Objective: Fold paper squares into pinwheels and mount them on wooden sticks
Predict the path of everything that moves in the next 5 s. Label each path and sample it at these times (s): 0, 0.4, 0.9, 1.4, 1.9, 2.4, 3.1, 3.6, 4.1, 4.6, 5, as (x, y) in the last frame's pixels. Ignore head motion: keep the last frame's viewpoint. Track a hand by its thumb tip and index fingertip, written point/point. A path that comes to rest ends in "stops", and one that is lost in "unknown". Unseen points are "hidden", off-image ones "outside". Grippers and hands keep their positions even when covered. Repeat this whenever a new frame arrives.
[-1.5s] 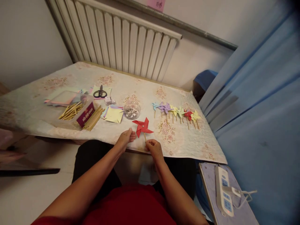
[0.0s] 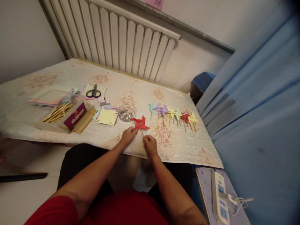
left hand: (137, 130)/(135, 133) (138, 131)/(136, 133) (140, 132)/(139, 134) (141, 130)/(138, 131) (142, 128)/(140, 130) (144, 129)/(141, 130) (144, 130)/(143, 131) (142, 126)/(140, 128) stops

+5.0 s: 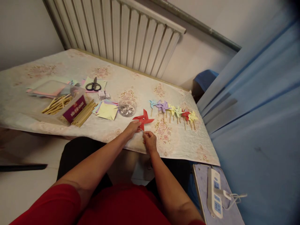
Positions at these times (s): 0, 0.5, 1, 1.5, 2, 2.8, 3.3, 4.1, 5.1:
left hand: (143, 123)/(141, 125) (144, 123)/(140, 126) (144, 129)/(141, 129) (145, 129)/(143, 129) (144, 128)/(142, 129) (120, 127)/(120, 129) stops

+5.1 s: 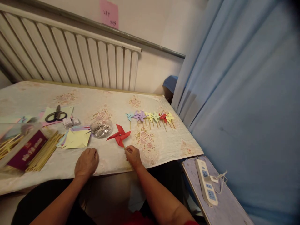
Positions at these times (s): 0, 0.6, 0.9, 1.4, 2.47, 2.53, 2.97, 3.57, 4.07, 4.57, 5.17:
red paper pinwheel on a stick: (120, 136) (120, 136) (120, 136) (120, 136) (132, 136) (132, 136) (132, 136) (131, 137) (130, 137) (131, 137) (124, 125)
right hand: (126, 152)/(125, 151) (126, 152)/(125, 151) (126, 152)/(125, 151) (126, 151)/(125, 150) (141, 149)/(138, 150) (141, 148)/(138, 150) (138, 149)/(139, 149) (140, 149)/(139, 149) (141, 150)/(140, 150) (141, 150)/(139, 151) (130, 138)/(128, 139)

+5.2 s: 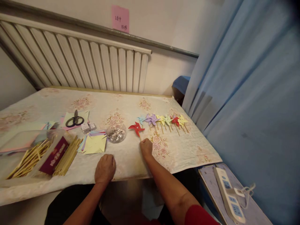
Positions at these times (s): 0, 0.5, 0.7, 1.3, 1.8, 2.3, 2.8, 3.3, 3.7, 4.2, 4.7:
red paper pinwheel on a stick: (137, 129) (132, 119) stops
right hand: (144, 143)/(142, 143) (137, 129)/(137, 129) (137, 128)/(137, 128) (134, 130)/(134, 130) (132, 130)/(133, 130) (131, 130)/(131, 128) (131, 130)/(131, 130) (133, 130)/(131, 131) (133, 130)/(132, 130) (134, 129)/(134, 129) (136, 129)/(135, 129)

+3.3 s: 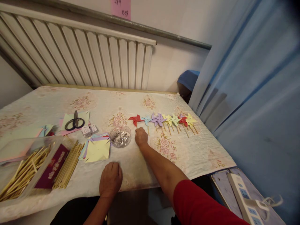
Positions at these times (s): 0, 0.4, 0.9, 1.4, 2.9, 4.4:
red paper pinwheel on a stick: (136, 120) (136, 120) (136, 120) (137, 120) (137, 120) (140, 144)
left hand: (119, 166)/(119, 169) (119, 166)/(119, 170) (118, 167)/(119, 170) (118, 167)/(119, 170) (118, 167)/(119, 170) (143, 156)/(141, 157)
right hand: (138, 132)/(136, 133) (138, 132)/(137, 132) (139, 131)/(139, 130) (141, 131)/(140, 130) (140, 131)/(140, 130) (150, 160)/(147, 159)

